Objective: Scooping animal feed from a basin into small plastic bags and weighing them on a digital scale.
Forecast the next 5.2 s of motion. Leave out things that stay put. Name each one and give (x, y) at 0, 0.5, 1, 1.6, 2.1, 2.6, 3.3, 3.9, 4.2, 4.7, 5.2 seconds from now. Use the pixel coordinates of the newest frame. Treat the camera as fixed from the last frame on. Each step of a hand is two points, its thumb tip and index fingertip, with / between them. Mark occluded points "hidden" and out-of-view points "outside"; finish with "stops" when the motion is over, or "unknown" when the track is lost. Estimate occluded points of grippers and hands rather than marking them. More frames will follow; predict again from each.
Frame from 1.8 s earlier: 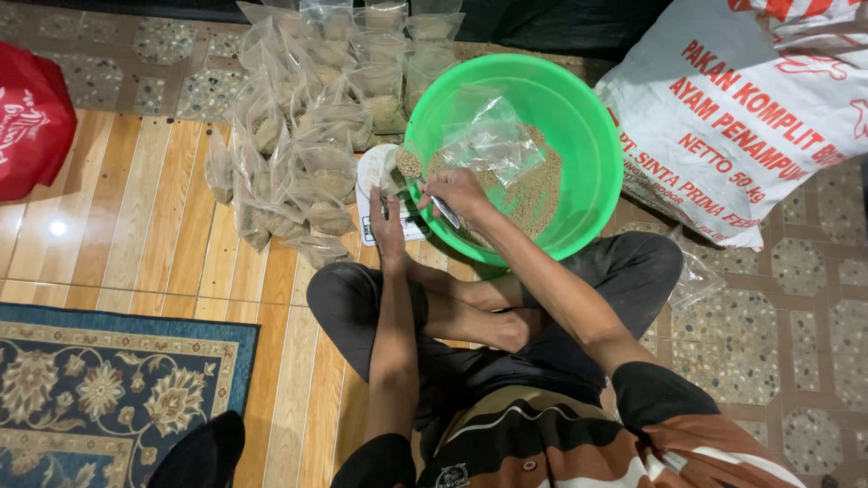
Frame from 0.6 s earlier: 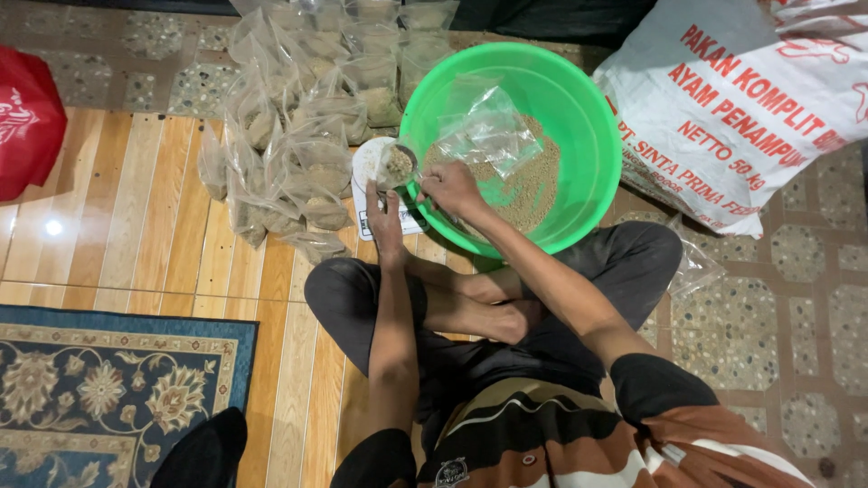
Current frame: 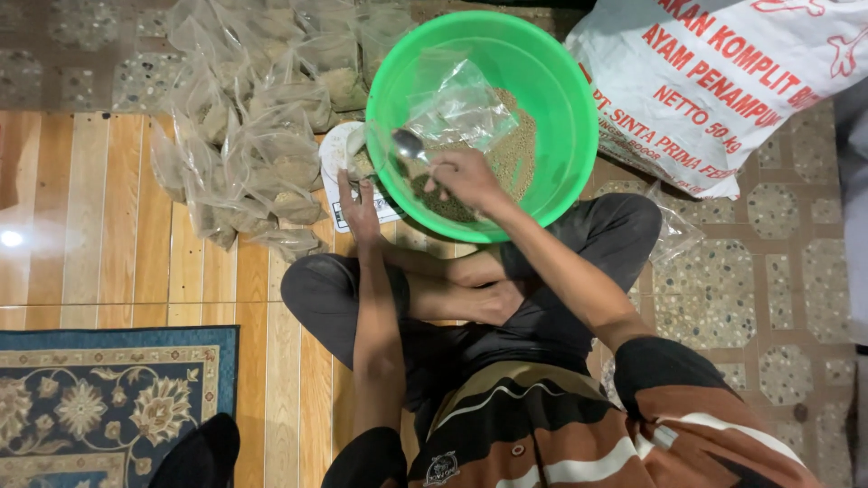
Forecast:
metal spoon: (426, 159) (499, 180) (474, 206) (464, 197) (456, 172) (422, 158) (391, 167) (380, 163) (380, 156) (445, 170) (440, 187)
right hand: (435, 170)/(424, 169) (505, 185)/(511, 187) (475, 215)/(475, 220) (463, 196)/(459, 197) (453, 165)/(448, 169) (419, 156)/(417, 158) (388, 166)/(383, 168) (383, 168)/(386, 175) (389, 166)/(396, 168) (449, 181)/(456, 194) (447, 191)/(448, 198)

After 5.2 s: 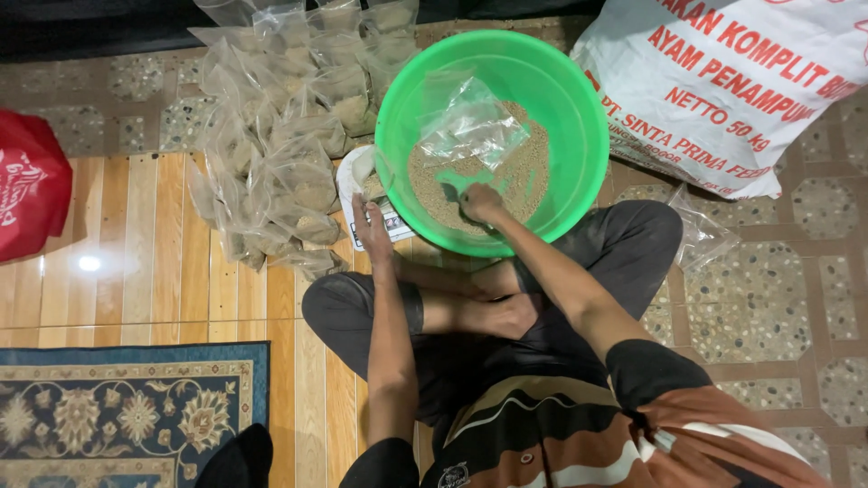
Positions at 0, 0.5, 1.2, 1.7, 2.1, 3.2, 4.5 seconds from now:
metal spoon: (460, 197) (450, 205) (423, 180) (406, 171) (472, 198) (462, 183) (477, 165)
left hand: (370, 200)/(354, 191) (368, 199)/(353, 191) (368, 195)/(353, 188) (368, 196)/(352, 188) (345, 209)/(335, 200) (509, 166)/(506, 213) (456, 162)/(450, 151)
right hand: (467, 201)/(468, 207) (446, 203)/(445, 205) (423, 180)/(419, 182) (410, 183)/(410, 179) (481, 200)/(482, 205) (482, 244)/(475, 188) (473, 140)/(492, 103)

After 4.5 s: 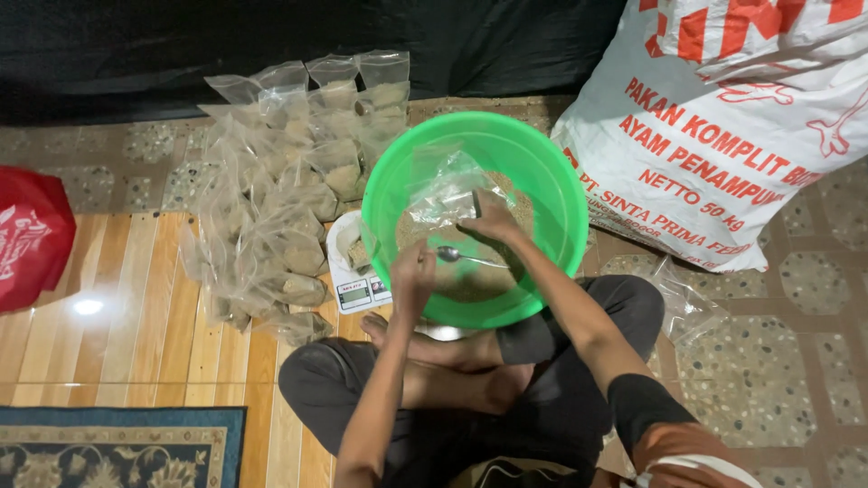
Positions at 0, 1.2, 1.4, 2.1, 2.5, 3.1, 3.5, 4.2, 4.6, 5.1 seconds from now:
metal spoon: (469, 259) (469, 259) (445, 243) (450, 251) (459, 258) (519, 319) (569, 481) (498, 249) (500, 251) (456, 279)
green plastic basin: (475, 220) (463, 204) (462, 203) (474, 208) (473, 212) (471, 232) (468, 218) stops
left hand: (433, 248)/(429, 237) (416, 240)/(419, 237) (416, 240)/(416, 238) (415, 246)/(413, 237) (418, 256)/(415, 246) (489, 354)/(483, 350) (534, 402)/(515, 404) (434, 318)/(432, 324) (414, 302)/(413, 318) (417, 302)/(417, 323)
right hand: (456, 221)/(475, 188) (428, 205)/(429, 195) (446, 245)/(453, 238) (470, 247)/(470, 246) (479, 253)/(480, 243) (522, 223)/(528, 221) (534, 237)/(551, 234) (508, 241)/(509, 233) (514, 245)/(513, 245) (454, 282)/(456, 287)

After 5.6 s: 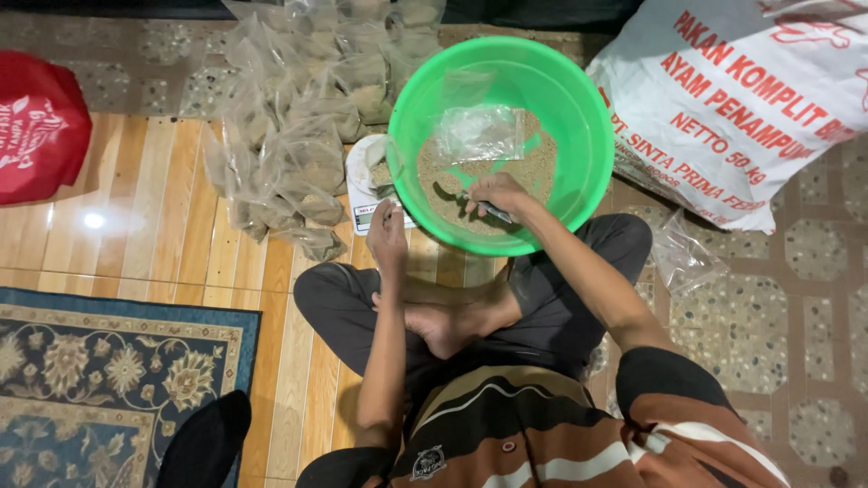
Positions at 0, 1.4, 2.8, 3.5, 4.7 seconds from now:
metal spoon: (473, 199) (424, 166) (457, 215) (461, 187) (397, 169)
left hand: (399, 210)/(388, 202) (411, 203)/(395, 189) (417, 205)/(399, 193) (424, 208)/(369, 193) (422, 209)/(371, 190)
right hand: (472, 196)/(468, 198) (433, 177)/(434, 172) (456, 212)/(454, 216) (457, 181)/(456, 184) (402, 182)/(407, 184)

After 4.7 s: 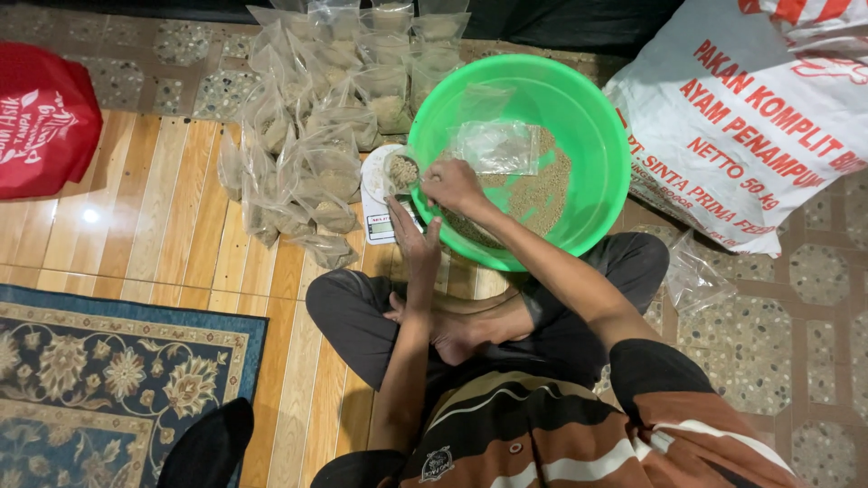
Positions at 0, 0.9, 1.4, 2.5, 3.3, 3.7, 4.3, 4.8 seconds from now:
metal spoon: (419, 178) (506, 207) (473, 222) (461, 194) (487, 200) (490, 219) (523, 234) (523, 234)
small clear plastic bag of feed: (399, 175) (398, 175) (399, 173) (396, 172) (405, 176) (389, 192) (441, 184) (455, 199)
left hand: (442, 217)/(392, 196) (439, 216)/(390, 195) (441, 214)/(391, 196) (439, 216)/(394, 195) (410, 200)/(399, 190) (366, 185)/(372, 184) (410, 179)/(416, 179) (422, 191)/(418, 188)
right hand: (423, 190)/(428, 192) (513, 216)/(517, 218) (478, 225)/(479, 232) (463, 194)/(458, 196) (494, 205)/(500, 211) (502, 223)/(503, 223) (459, 177)/(468, 127) (477, 177)/(470, 173)

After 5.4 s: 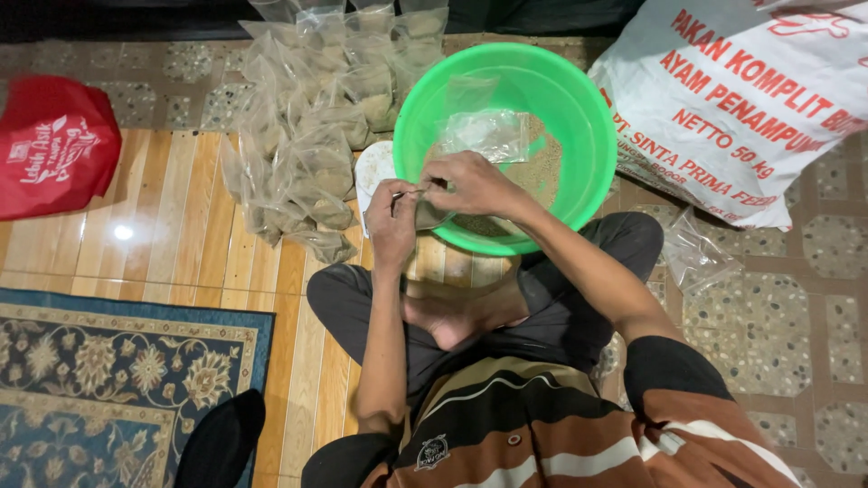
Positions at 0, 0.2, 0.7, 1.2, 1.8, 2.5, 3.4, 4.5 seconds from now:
small clear plastic bag of feed: (427, 207) (419, 212) (420, 218) (415, 213) (424, 208) (424, 207) (461, 144) outside
left hand: (414, 192)/(416, 191) (411, 197)/(412, 197) (411, 201)/(412, 204) (404, 196)/(405, 202) (398, 190)/(398, 200) (386, 189)/(389, 197) (441, 121)/(441, 125) (433, 175)/(400, 150)
right hand: (429, 192)/(428, 190) (421, 194)/(425, 194) (420, 204)/(424, 204) (425, 200)/(433, 200) (455, 192)/(464, 192) (469, 185)/(485, 188) (462, 126)/(472, 118) outside

